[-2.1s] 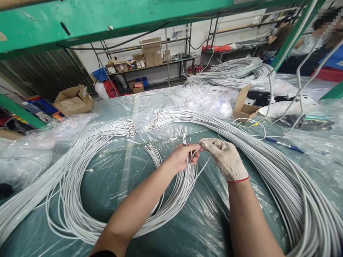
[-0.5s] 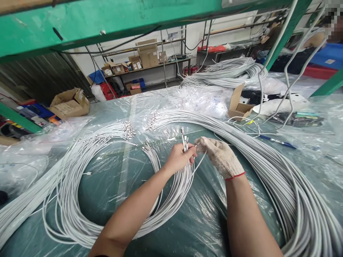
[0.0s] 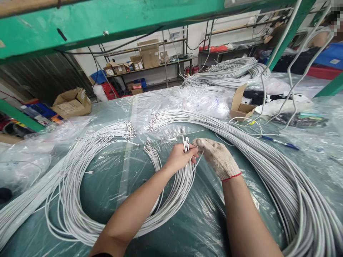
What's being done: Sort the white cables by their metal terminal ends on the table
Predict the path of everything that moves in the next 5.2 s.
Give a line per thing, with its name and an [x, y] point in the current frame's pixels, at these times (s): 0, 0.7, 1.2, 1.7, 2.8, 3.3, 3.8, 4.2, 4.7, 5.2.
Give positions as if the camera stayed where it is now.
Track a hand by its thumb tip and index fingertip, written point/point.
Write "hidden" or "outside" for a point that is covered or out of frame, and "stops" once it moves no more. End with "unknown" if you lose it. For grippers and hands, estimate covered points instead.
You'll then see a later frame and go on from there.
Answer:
right hand: [199, 142]/[195, 148] [203, 138]/[200, 136] [200, 140]/[196, 142] [200, 141]/[198, 147] [199, 141]/[198, 144] [204, 138]/[200, 141] [198, 141]/[201, 150] [201, 139]/[199, 145] [199, 142]/[199, 146] [206, 139]/[200, 148]

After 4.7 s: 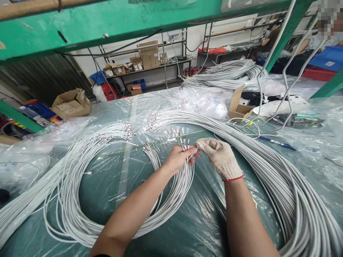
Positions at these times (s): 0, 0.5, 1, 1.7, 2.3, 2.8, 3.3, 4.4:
small bunch of white cables with metal ends: [186, 158] [187, 159] [188, 160] [186, 162] [181, 161] [177, 160] [178, 161] [174, 162]
left hand: [199, 149]/[200, 155] [199, 151]/[199, 154] [201, 152]/[200, 157] [198, 154]/[197, 159] [188, 160]/[188, 168] [186, 158]/[186, 164] [187, 160]/[186, 167] [185, 159]/[186, 162]
right hand: [197, 143]/[197, 147] [204, 140]/[198, 148] [200, 143]/[201, 151] [199, 140]/[196, 145] [182, 151]/[184, 157] [185, 149]/[182, 150] [184, 151]/[184, 153] [194, 139]/[187, 143]

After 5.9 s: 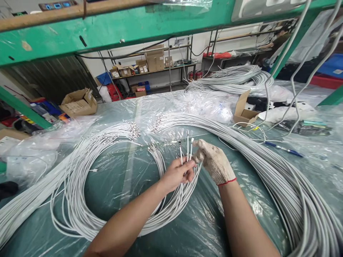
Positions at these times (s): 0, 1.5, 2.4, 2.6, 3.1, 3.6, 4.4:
small bunch of white cables with metal ends: [186, 163] [187, 162] [191, 164] [191, 164] [192, 162] [197, 167] [160, 166]
left hand: [196, 162]/[195, 167] [193, 158]/[196, 172] [198, 163]/[193, 182] [198, 163]/[196, 181] [197, 164]/[192, 179] [207, 177]/[203, 179] [161, 165]/[156, 169]
right hand: [199, 142]/[193, 146] [199, 142]/[194, 142] [193, 147]/[192, 149] [193, 148]/[193, 152] [212, 136]/[197, 137] [227, 135]/[201, 135] [223, 135]/[209, 140]

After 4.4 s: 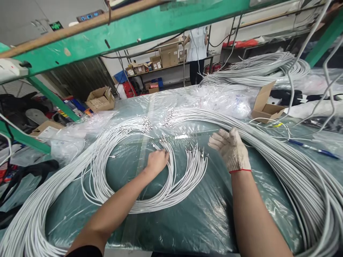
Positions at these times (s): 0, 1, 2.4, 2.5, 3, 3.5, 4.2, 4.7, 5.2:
small bunch of white cables with metal ends: hidden [192, 152] [194, 151] [195, 151] [199, 152] [199, 151] [204, 153] stops
left hand: [170, 156]/[165, 160] [199, 152]/[200, 156] [203, 152]/[200, 155] [201, 150]/[198, 154] [203, 151]/[205, 158] [203, 152]/[199, 157] [206, 154]/[201, 161] stops
right hand: [234, 129]/[220, 134] [220, 133]/[215, 134] [209, 135]/[207, 142] [209, 135]/[205, 141] [203, 143]/[202, 145] [207, 137]/[203, 138] [225, 131]/[221, 138] [231, 127]/[219, 138] [231, 129]/[223, 133]

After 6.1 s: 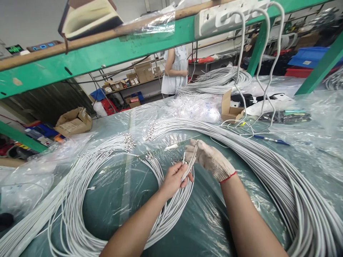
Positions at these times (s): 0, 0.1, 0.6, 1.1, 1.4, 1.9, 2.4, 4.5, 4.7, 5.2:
small bunch of white cables with metal ends: [188, 166] [187, 166] [189, 167] [183, 167] [158, 163] [161, 172] hidden hidden hidden hidden
small bunch of white cables with metal ends: hidden hidden hidden hidden hidden hidden hidden [182, 186] [186, 186] [178, 167]
left hand: [189, 164]/[190, 171] [188, 164]/[193, 170] [191, 165]/[197, 174] [189, 166]/[191, 171] [162, 160]/[162, 163] [171, 183]/[158, 176] [175, 196]/[162, 188] [182, 192]/[180, 195] [182, 191]/[181, 196] [186, 168]/[187, 166]
right hand: [197, 143]/[189, 145] [192, 147]/[185, 148] [187, 149]/[190, 156] [207, 136]/[190, 147] [205, 137]/[194, 146] [196, 144]/[192, 151] [193, 148]/[191, 153] [198, 150]/[197, 156] [200, 149]/[198, 156] [199, 151]/[197, 152]

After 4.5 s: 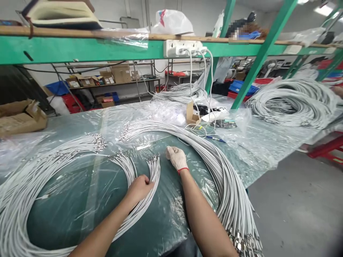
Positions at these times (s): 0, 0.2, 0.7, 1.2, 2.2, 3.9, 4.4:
small bunch of white cables with metal ends: [151, 180] [154, 179] [148, 162] [147, 160] [144, 160] [145, 159] [147, 158]
left hand: [151, 185]/[149, 188] [152, 183]/[150, 188] [155, 161]/[156, 161] [153, 158]/[152, 160] [151, 157]/[152, 161] [151, 156]/[151, 161] [155, 158]/[153, 162]
right hand: [167, 148]/[166, 154] [168, 147]/[166, 154] [167, 149]/[166, 150] [152, 172]/[154, 176] [157, 141]/[154, 145] [154, 142]/[150, 150] [153, 145]/[153, 152]

